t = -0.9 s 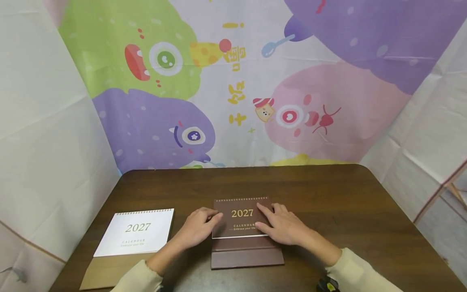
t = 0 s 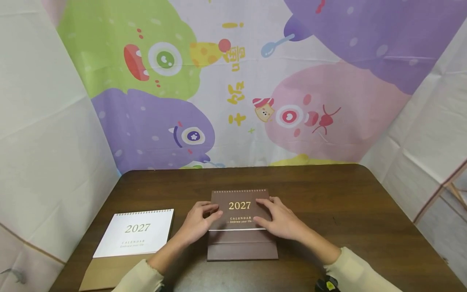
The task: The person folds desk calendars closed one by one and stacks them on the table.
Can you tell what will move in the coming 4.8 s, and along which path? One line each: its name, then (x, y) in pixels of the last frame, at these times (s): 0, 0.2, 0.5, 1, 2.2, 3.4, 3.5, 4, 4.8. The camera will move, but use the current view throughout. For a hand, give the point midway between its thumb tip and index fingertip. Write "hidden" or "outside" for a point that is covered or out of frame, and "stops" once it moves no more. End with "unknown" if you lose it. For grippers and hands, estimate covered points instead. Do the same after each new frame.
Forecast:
brown 2027 desk calendar: (242, 224) (241, 224) (242, 224) (242, 225) (219, 222) (174, 229) (171, 230) (156, 234) (141, 237)
left hand: (219, 206) (219, 207) (220, 210) (222, 215) (203, 208) (164, 210) (161, 209) (149, 210) (132, 210)
right hand: (252, 205) (251, 209) (250, 213) (250, 215) (231, 211) (190, 216) (187, 216) (173, 221) (163, 222)

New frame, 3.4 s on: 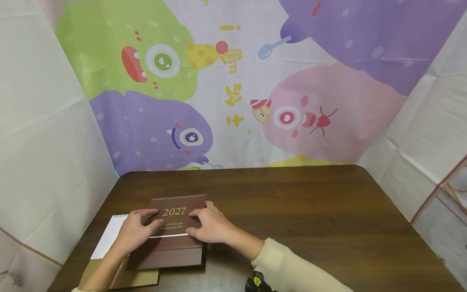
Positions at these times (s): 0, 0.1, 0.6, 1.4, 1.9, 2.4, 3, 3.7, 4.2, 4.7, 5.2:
brown 2027 desk calendar: (172, 230) (169, 231) (154, 235) (139, 238) (131, 241) (127, 243) (129, 245) stops
left hand: (162, 211) (159, 211) (147, 211) (130, 212) (121, 214) (115, 216) (119, 216) (121, 216) (122, 215) (121, 212) (127, 205)
right hand: (188, 218) (185, 218) (171, 222) (161, 223) (152, 229) (147, 233) (146, 237) (149, 234) (150, 233) (154, 227) (164, 207)

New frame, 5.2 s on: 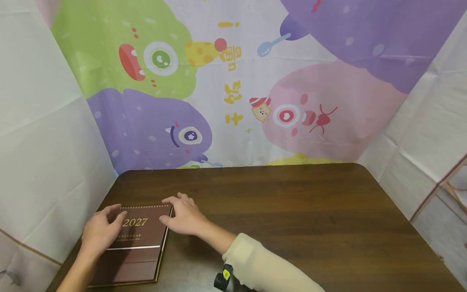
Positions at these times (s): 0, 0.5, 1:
left hand: (126, 204) (139, 199) (152, 195)
right hand: (163, 206) (184, 194) (209, 185)

